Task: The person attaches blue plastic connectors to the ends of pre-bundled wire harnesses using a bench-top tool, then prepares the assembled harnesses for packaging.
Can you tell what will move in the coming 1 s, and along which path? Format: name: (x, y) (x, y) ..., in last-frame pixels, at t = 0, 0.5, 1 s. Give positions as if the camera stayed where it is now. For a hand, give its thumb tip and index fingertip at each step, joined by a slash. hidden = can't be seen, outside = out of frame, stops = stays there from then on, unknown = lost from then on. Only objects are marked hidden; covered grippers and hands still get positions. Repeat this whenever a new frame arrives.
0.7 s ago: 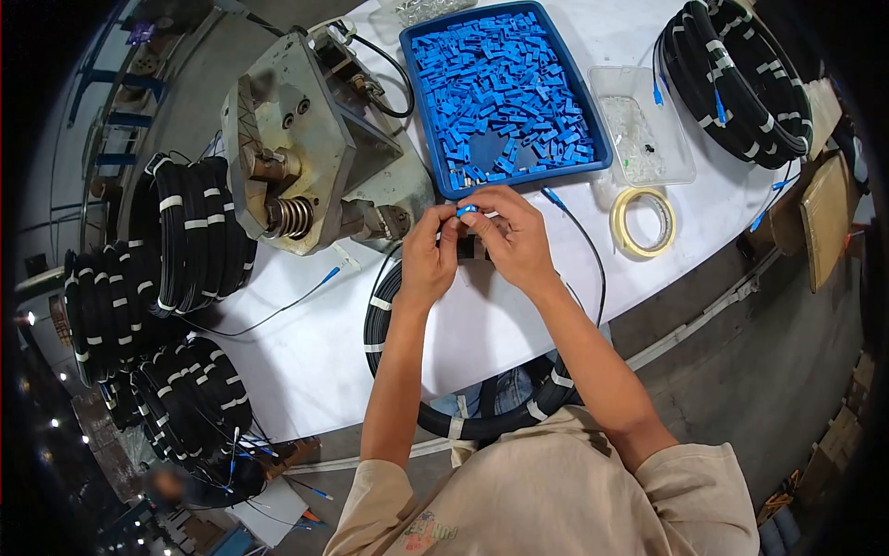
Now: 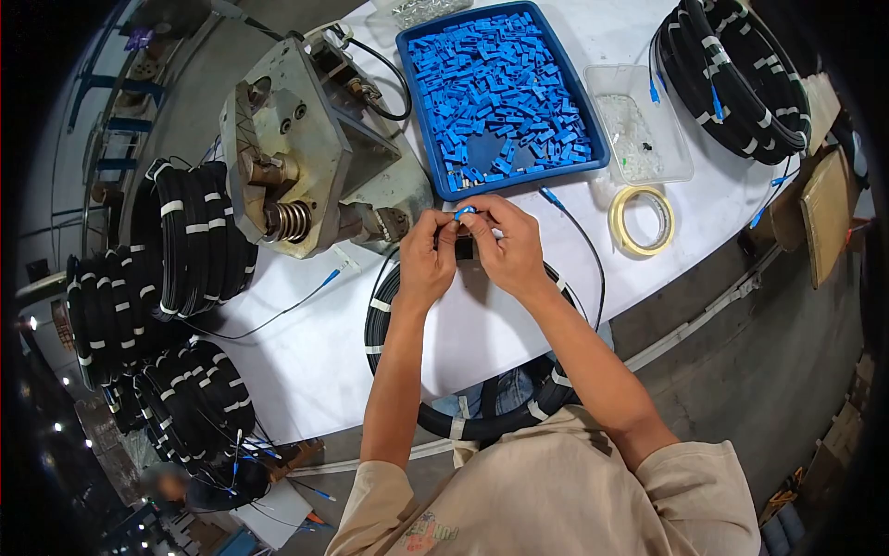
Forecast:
blue plastic connector housing: (467, 211) (484, 201) (476, 197)
right hand: (465, 215)/(465, 209) (477, 206)/(475, 202) (482, 203)/(471, 189)

